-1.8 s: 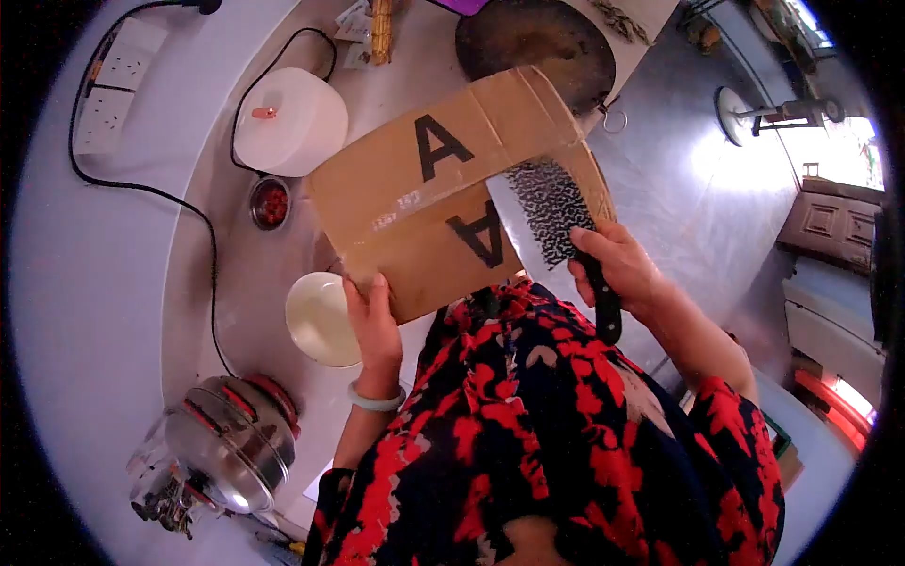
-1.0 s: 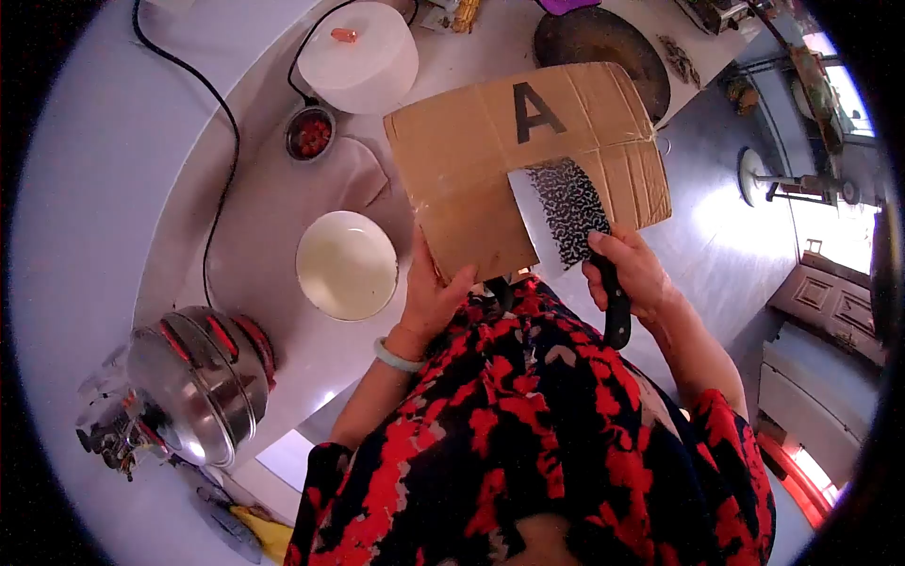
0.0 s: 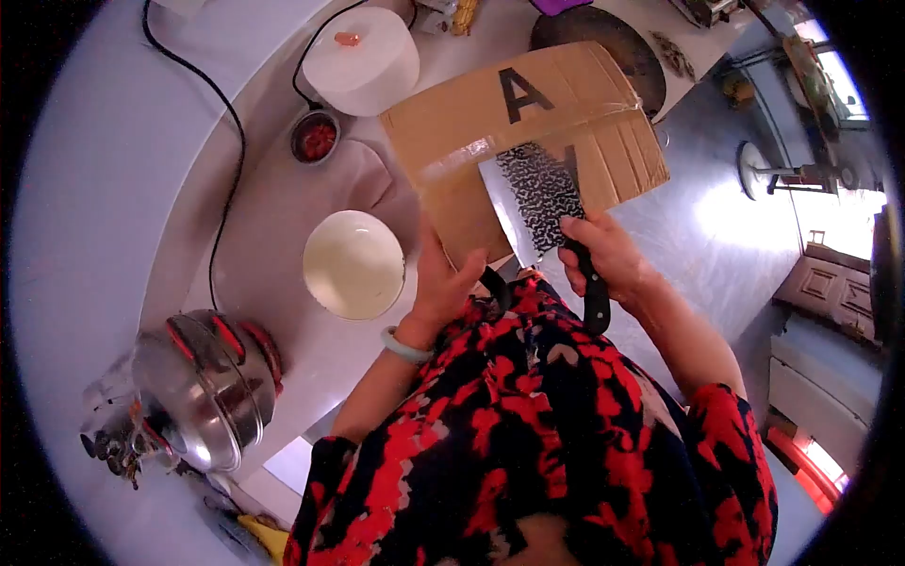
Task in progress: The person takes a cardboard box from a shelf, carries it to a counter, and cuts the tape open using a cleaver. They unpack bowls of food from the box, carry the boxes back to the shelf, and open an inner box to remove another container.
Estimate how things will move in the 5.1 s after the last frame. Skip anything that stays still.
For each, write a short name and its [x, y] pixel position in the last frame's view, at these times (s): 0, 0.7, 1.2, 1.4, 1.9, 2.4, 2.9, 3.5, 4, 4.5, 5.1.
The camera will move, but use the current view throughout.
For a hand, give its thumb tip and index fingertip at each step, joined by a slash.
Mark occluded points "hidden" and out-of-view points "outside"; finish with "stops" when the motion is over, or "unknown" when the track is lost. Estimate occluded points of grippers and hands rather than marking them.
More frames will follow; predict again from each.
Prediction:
cardboard box with red print and letter A flaps: [520, 150] [520, 148] [518, 147] [518, 139] [531, 132] [562, 142] [539, 133] [519, 111] [516, 124] [552, 99] [554, 95]
patterned cleaver with black handle: [537, 207] [528, 214] [513, 216] [512, 215] [516, 215] [528, 214] [524, 212] [516, 208] [516, 213] [643, 172] [677, 125]
left hand: [484, 253]/[446, 201] [497, 261]/[448, 203] [501, 252]/[457, 202] [502, 250]/[457, 201] [448, 231]/[404, 187] [535, 126]/[510, 66] [478, 52]/[502, 18] outside [428, 23]/[414, 34] [508, 15]/outside [628, 108]/[604, 99]
right hand: [563, 220]/[564, 242] [556, 225]/[551, 241] [541, 225]/[545, 244] [540, 227]/[544, 245] [551, 225]/[555, 247] [552, 228]/[550, 248] [560, 232]/[545, 212] [554, 231]/[547, 239] [552, 230]/[558, 251] [672, 201]/[662, 209] [699, 149]/[698, 160]

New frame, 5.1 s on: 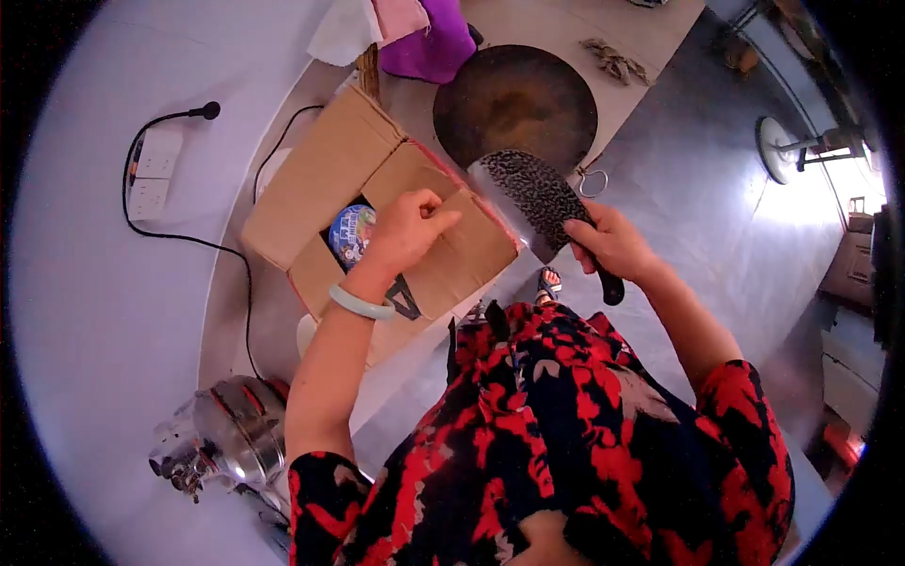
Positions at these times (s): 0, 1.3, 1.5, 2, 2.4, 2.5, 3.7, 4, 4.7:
cardboard box with red print and letter A flaps: [382, 233] [392, 230] [393, 230] [389, 229] [390, 228] [389, 230] [383, 253] [374, 280] [381, 268]
patterned cleaver with black handle: [534, 205] [473, 163] [458, 152] [463, 144] [456, 145] [454, 146] [552, 192] [559, 149] [522, 109]
left hand: [455, 217]/[437, 212] [458, 215]/[446, 212] [459, 216]/[444, 213] [452, 212]/[441, 211] [456, 220]/[448, 217] [457, 221]/[447, 218] [476, 309]/[469, 291] [497, 379]/[501, 356] [485, 345]/[497, 334]
right hand: [569, 225]/[574, 237] [512, 165]/[523, 179] [493, 158]/[499, 171] [494, 159]/[495, 169] [491, 160]/[496, 169] [490, 162]/[495, 170] [575, 212]/[578, 224] [567, 174]/[576, 187] [541, 150]/[528, 126]

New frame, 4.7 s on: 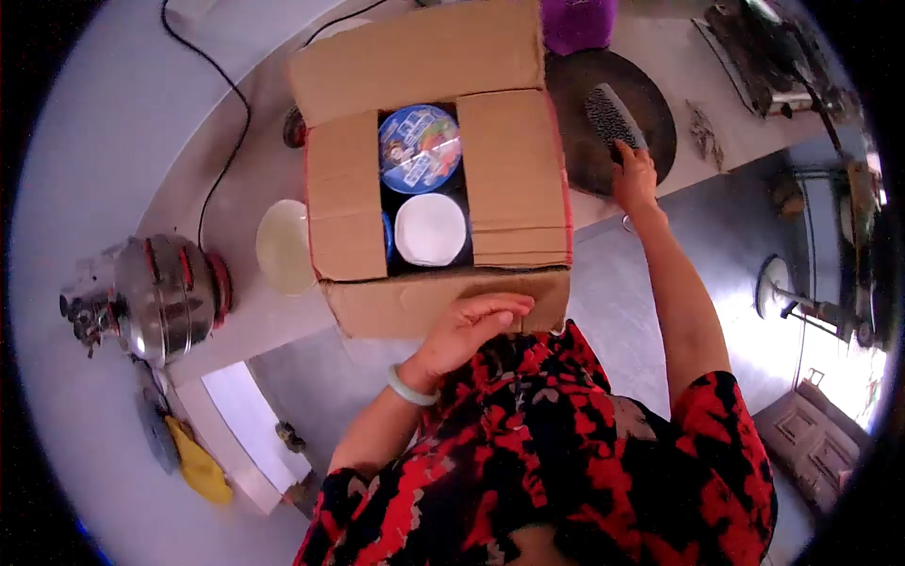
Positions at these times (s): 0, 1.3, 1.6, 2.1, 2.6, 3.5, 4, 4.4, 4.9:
cardboard box with red print and letter A flaps: [431, 184] [391, 204] [420, 195] [429, 185] [442, 181] [440, 183] [442, 183] [448, 181] [454, 183]
blue instant noodle cup: hidden [518, 217] [518, 217] [518, 217] [518, 217] [518, 217] [528, 210] [530, 200] [525, 199]
left hand: [509, 319]/[525, 313] [462, 320]/[456, 276] [460, 308]/[459, 271] [464, 307]/[462, 270] [461, 308]/[462, 270] [514, 262]/[492, 188] [546, 254]/[511, 171] [539, 244]/[519, 148] [471, 199]/[467, 102]
right hand: [617, 168]/[618, 142] [562, 177]/[568, 163] [617, 172]/[610, 150] [609, 170]/[615, 129] [625, 182]/[606, 178] [601, 202]/[595, 203] [591, 205]/[583, 205] [593, 205]/[587, 204] [641, 215]/[641, 206]

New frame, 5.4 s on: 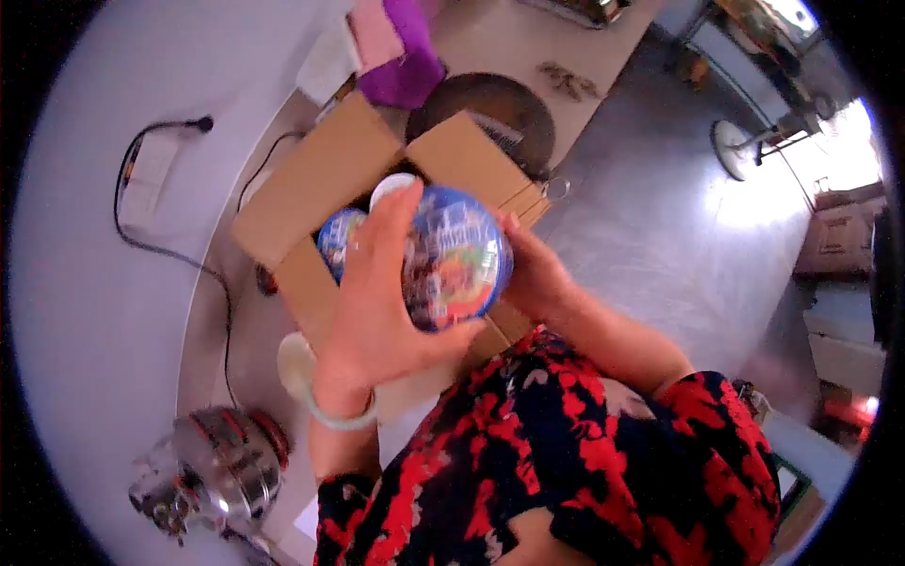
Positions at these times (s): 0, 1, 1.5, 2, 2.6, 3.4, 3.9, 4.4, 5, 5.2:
cardboard box with red print and letter A flaps: [379, 248] [379, 248] [379, 248] [379, 248] [379, 248] [379, 248] [400, 256] [397, 278] [660, 435] [685, 454]
blue instant noodle cup: [450, 259] [656, 210] [695, 140] [611, 49] [582, 50] [609, 37] hidden hidden hidden hidden
left hand: [466, 322]/[414, 197] [667, 267]/[640, 208] [706, 161]/[675, 134] [603, 54]/[598, 55] [593, 51]/[567, 55] [516, 375]/[500, 367] [437, 369]/[427, 356] [506, 385]/[487, 378] [736, 430]/[719, 440] [766, 435]/[748, 445]
right hand: [512, 214]/[460, 217] [653, 191]/[615, 200] [683, 135]/[663, 142] [623, 56]/[613, 65] [605, 46]/[599, 55] [576, 109]/[571, 119] [387, 145]/[378, 157] [358, 177]/[354, 171] [639, 430]/[603, 448] [625, 482]/[606, 497]

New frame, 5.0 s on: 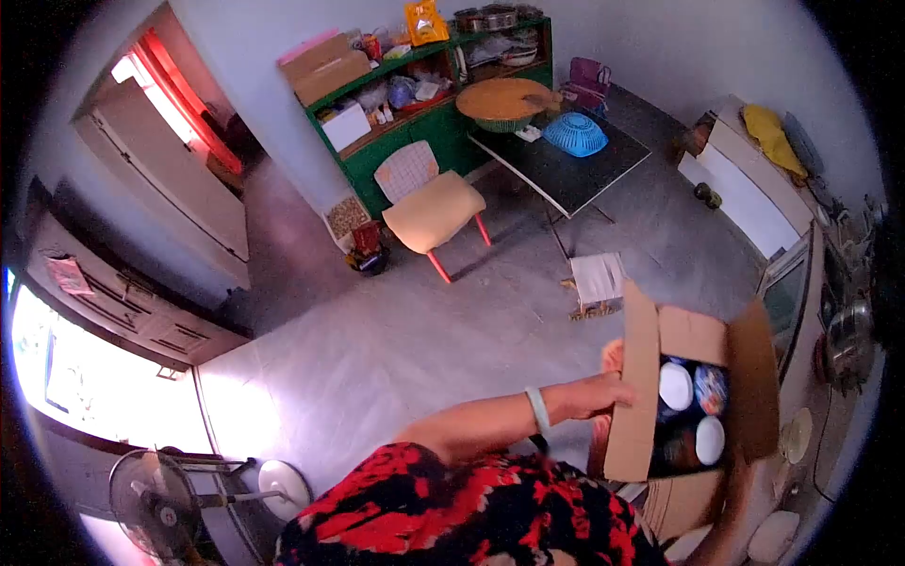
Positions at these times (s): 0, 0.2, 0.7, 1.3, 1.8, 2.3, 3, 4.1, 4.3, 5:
cardboard box with red print and letter A flaps: [686, 410] [618, 345] [467, 186] [319, 49] [316, 47] [321, 31] [319, 52] [290, 28] [298, 36] [304, 39]
left hand: [637, 400]/[651, 393] [562, 350]/[579, 342] [419, 200]/[432, 200] [309, 54]/[312, 50] [322, 45]/[323, 43] [308, 30]/[307, 30] [262, 79]/[265, 80] [257, 34]/[264, 32] [261, 41]/[267, 40] [288, 40]/[270, 40]
right hand: [739, 449]/[744, 429] [694, 354]/[704, 340] [534, 139]/[543, 139] outside [331, 2]/[340, 4] outside/[376, 1] [360, 55]/[365, 57] [336, 7]/[330, 11] [340, 15]/[334, 20] [328, 63]/[329, 64]

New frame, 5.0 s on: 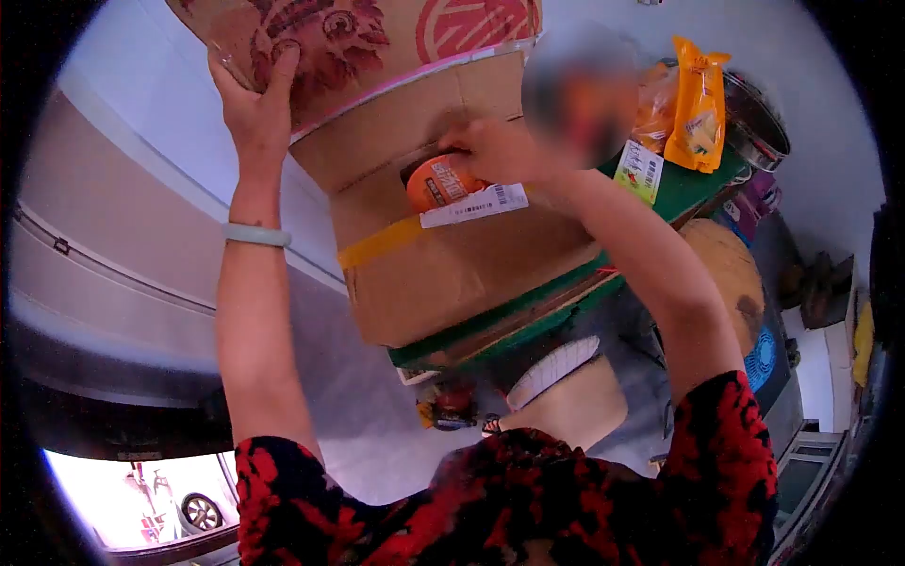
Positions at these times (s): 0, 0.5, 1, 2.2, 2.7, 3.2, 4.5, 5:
cardboard box with red print and letter A flaps: [368, 42] [355, 56] [351, 51] [327, 45] stops
orange instant noodle cup: [444, 183] [446, 183] [441, 183] [457, 159] [462, 167] [469, 163] [611, 313] [606, 313]
cardboard box with yellow tape and white label: [452, 219] [452, 219] [452, 219] [452, 219] [472, 226] [472, 226] [478, 209] [477, 214]
left hand: [295, 49]/[222, 42] [299, 50]/[221, 42] [293, 54]/[221, 36] [307, 123]/[231, 98] [427, 252]/[411, 218] [423, 260]/[398, 229] [371, 187]/[354, 175] [357, 260]/[361, 237]
right hand: [454, 158]/[450, 149] [448, 151]/[445, 149] [454, 161]/[465, 154] [481, 115]/[482, 111] [479, 126]/[473, 116] [491, 120]/[492, 120] [662, 277]/[646, 271] [654, 267]/[636, 267]

